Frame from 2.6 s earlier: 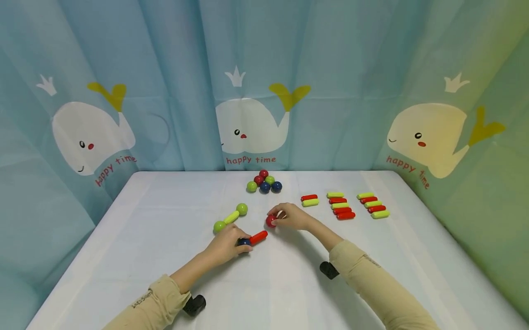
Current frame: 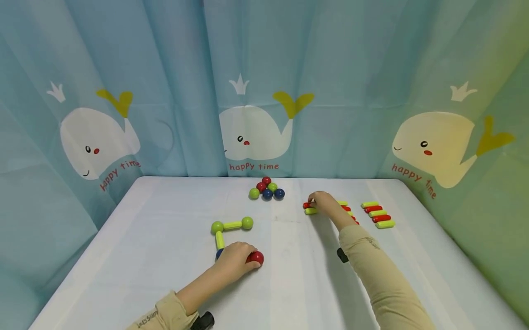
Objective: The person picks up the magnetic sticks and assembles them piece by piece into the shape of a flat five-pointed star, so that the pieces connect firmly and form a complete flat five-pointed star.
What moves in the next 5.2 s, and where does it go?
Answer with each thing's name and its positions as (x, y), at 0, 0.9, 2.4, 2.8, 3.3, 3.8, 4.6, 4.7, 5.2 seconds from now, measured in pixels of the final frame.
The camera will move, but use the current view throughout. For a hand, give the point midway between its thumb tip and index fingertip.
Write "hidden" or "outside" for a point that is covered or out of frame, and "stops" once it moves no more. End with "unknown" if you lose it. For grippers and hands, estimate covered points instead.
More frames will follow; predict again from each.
red magnetic stick: (308, 204) (297, 208) (266, 245) stops
right hand: (320, 205) (307, 208) (275, 247) (275, 236) (275, 192) (272, 184) (268, 185) stops

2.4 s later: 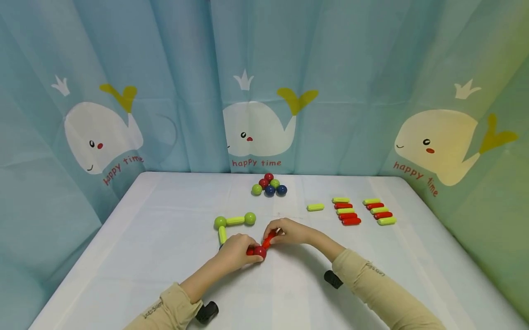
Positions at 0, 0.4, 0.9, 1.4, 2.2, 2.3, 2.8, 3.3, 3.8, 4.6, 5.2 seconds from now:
red magnetic ball: (264, 183) (264, 183) (264, 183) (264, 183) (262, 184) (262, 184) (263, 184) (262, 182) (264, 192) (276, 224) (274, 227)
right hand: (277, 242) (278, 232) (278, 188) (275, 180) (271, 182) (271, 182) (272, 184) (270, 181) (273, 190) (285, 221) (284, 225)

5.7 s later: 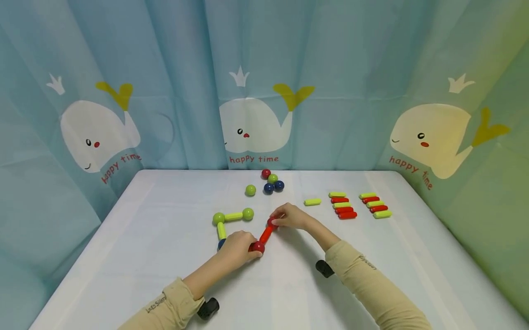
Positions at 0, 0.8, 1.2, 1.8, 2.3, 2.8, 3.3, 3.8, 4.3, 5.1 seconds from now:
magnetic stick and ball assembly: (241, 232) (244, 232) (244, 231) (245, 230) (248, 230) (249, 230) (254, 229) (257, 228) (257, 227) (263, 221)
red magnetic ball: (258, 247) (258, 248) (258, 248) (259, 248) (261, 249) (263, 251) (268, 248) (270, 247) (273, 247) (280, 239)
red magnetic stick: (266, 235) (266, 235) (266, 235) (267, 235) (270, 237) (272, 238) (275, 234) (277, 233) (277, 233) (284, 225)
red magnetic ball: (273, 222) (273, 223) (273, 223) (274, 223) (277, 225) (279, 226) (280, 222) (283, 221) (281, 219) (287, 213)
lime green magnetic stick: (312, 202) (310, 202) (309, 202) (300, 201) (271, 204) (267, 214) (267, 213) (270, 213) (268, 213) (275, 207)
left hand: (269, 252) (248, 224) (234, 214) (235, 216) (238, 215) (239, 216) (247, 216) (250, 228) (250, 228) (260, 222)
right hand: (282, 221) (308, 204) (316, 202) (309, 202) (281, 205) (276, 213) (277, 212) (285, 215) (285, 216) (289, 209)

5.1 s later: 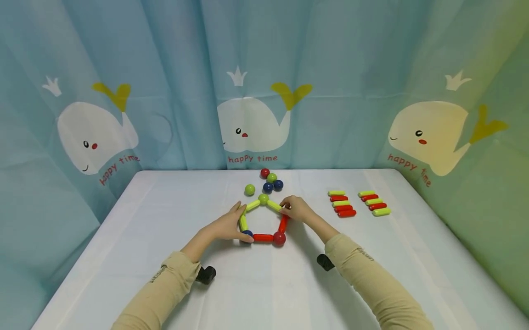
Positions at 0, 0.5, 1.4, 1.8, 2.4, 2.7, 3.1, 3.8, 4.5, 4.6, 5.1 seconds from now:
red magnetic stick: (347, 214) (347, 214) (347, 214) (347, 214) (347, 214) (347, 214) (345, 214) (343, 216) (323, 220) (318, 220) (298, 235)
left hand: (260, 222) (260, 222) (271, 227) (290, 238) stops
right hand: (289, 208) (289, 210) (299, 205) (322, 207) (349, 204) (359, 208) (361, 214) (356, 218) (336, 222) (332, 222) (310, 235)

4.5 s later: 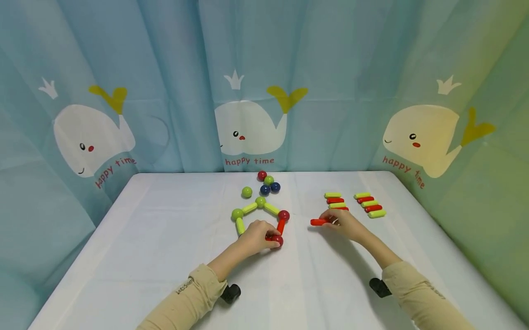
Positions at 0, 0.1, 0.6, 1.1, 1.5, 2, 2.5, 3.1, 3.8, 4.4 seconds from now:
red magnetic stick: (319, 222) (315, 222) (294, 237) (290, 238) stops
red magnetic stick: (339, 210) (339, 210) (339, 210) (339, 210) (339, 210) (339, 210) (339, 210) (335, 213) (309, 215) (287, 219)
right hand: (332, 224) (329, 224) (307, 237) (305, 238) (323, 229) (349, 215) (354, 212) (349, 215) (323, 217) (301, 220)

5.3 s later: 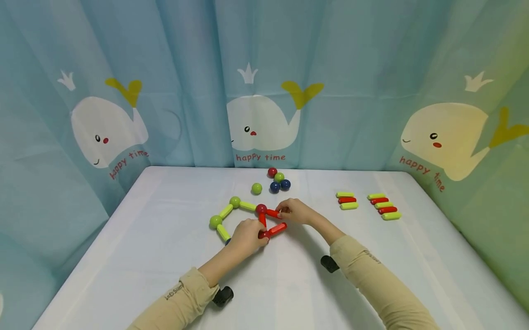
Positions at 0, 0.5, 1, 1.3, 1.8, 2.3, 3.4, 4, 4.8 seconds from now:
red magnetic ball: (272, 172) (272, 172) (272, 172) (272, 172) (272, 172) (271, 173) (269, 176) (275, 169) (287, 185)
right hand: (288, 214) (288, 215) (287, 200) (287, 188) (282, 168) (277, 173) (275, 179) (281, 174) (292, 187)

